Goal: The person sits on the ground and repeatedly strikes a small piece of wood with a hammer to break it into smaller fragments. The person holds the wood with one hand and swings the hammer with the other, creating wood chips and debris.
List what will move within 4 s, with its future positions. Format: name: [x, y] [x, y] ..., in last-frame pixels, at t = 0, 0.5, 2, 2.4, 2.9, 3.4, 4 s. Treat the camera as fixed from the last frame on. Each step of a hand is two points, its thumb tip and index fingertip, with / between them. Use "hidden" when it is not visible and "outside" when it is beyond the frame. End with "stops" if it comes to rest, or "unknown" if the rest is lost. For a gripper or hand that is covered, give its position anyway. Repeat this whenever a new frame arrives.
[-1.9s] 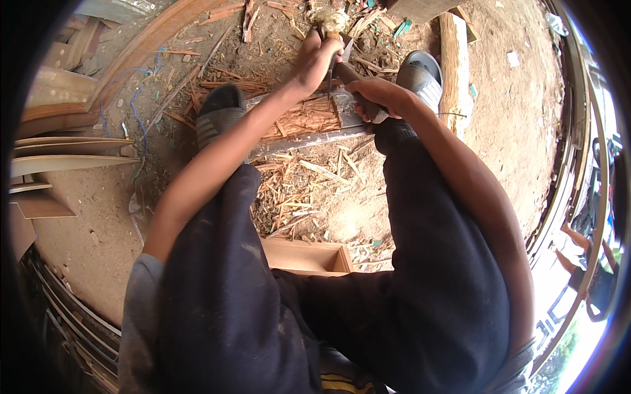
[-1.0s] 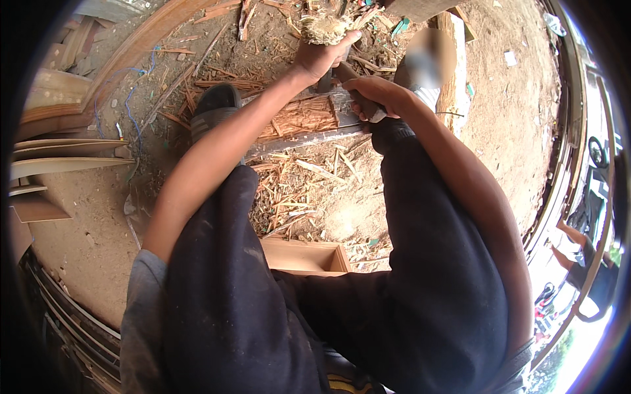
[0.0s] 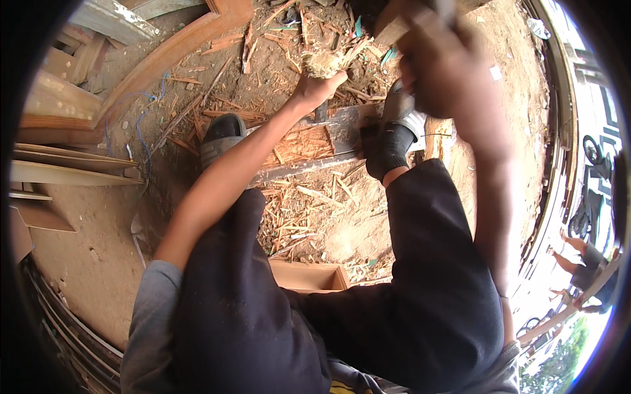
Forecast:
hatchet with wooden handle: [424, 30] [456, 36] [473, 9] [400, 41] [339, 92] [378, 92] [381, 127]
chisel with frayed wooden handle: [321, 89] [321, 87] [326, 89] [320, 92] [310, 101] [327, 87] [320, 89]
left hand: [343, 78]/[339, 80] [341, 76]/[333, 77] [349, 82]/[339, 84] [342, 79]/[334, 84] [337, 81]/[337, 75] [349, 66]/[339, 75] [342, 48]/[333, 60]
right hand: [399, 39]/[401, 44] outside/[425, 4] outside [419, 74]/[400, 80] [347, 132]/[356, 142] [378, 104]/[372, 120] [376, 128]/[376, 143]

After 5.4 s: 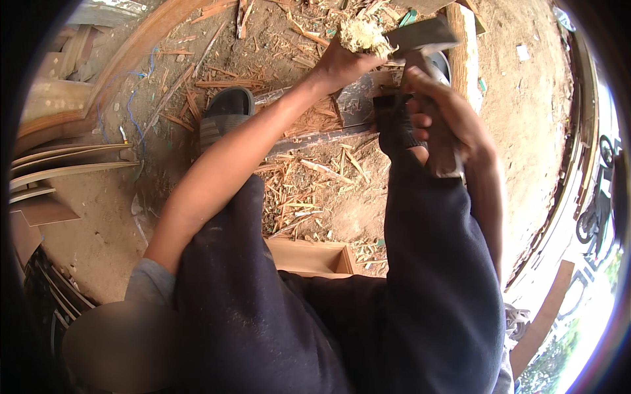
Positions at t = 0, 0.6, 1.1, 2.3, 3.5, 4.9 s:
hatchet with wooden handle: [424, 79] [439, 59] [403, 75] [402, 83] [397, 101] [387, 104]
chisel with frayed wooden handle: [353, 61] [351, 59] [343, 67] [345, 71] [343, 57] [309, 57]
left hand: [388, 61]/[388, 51] [382, 58]/[378, 60] [381, 56]/[383, 50] [379, 66]/[387, 56] [372, 31]/[357, 39] [322, 21]/[317, 35]
right hand: [413, 73]/[409, 86] [432, 63]/[428, 93] [385, 103]/[400, 117] [380, 121]/[392, 141] [379, 110]/[387, 119] [377, 114]/[383, 125]

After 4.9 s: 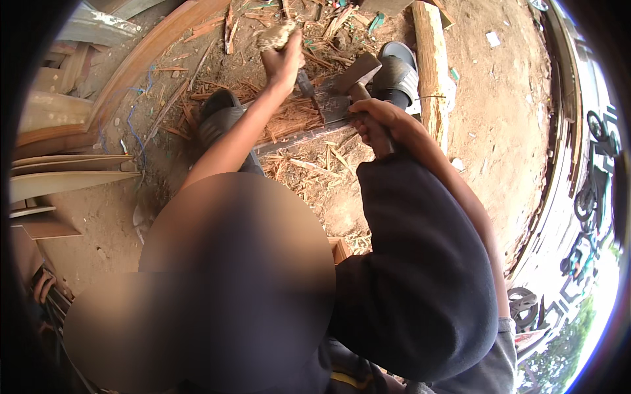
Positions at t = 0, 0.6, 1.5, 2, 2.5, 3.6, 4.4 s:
hatchet with wooden handle: [363, 98] [372, 99] [344, 91] [338, 92] [347, 92] [347, 97] [351, 100]
chisel with frayed wooden handle: [291, 64] [283, 73] [283, 73] [283, 73] [283, 73] [283, 73] [295, 77]
left hand: [299, 32]/[296, 44] [347, 126]/[342, 133] outside outside/[346, 388] [285, 331]/[262, 257] unknown
right hand: [355, 108]/[362, 118] [364, 104]/[368, 113] [338, 90]/[342, 98] [329, 90]/[335, 99] [335, 86]/[339, 93] [334, 93]/[338, 101] [340, 96]/[341, 103]

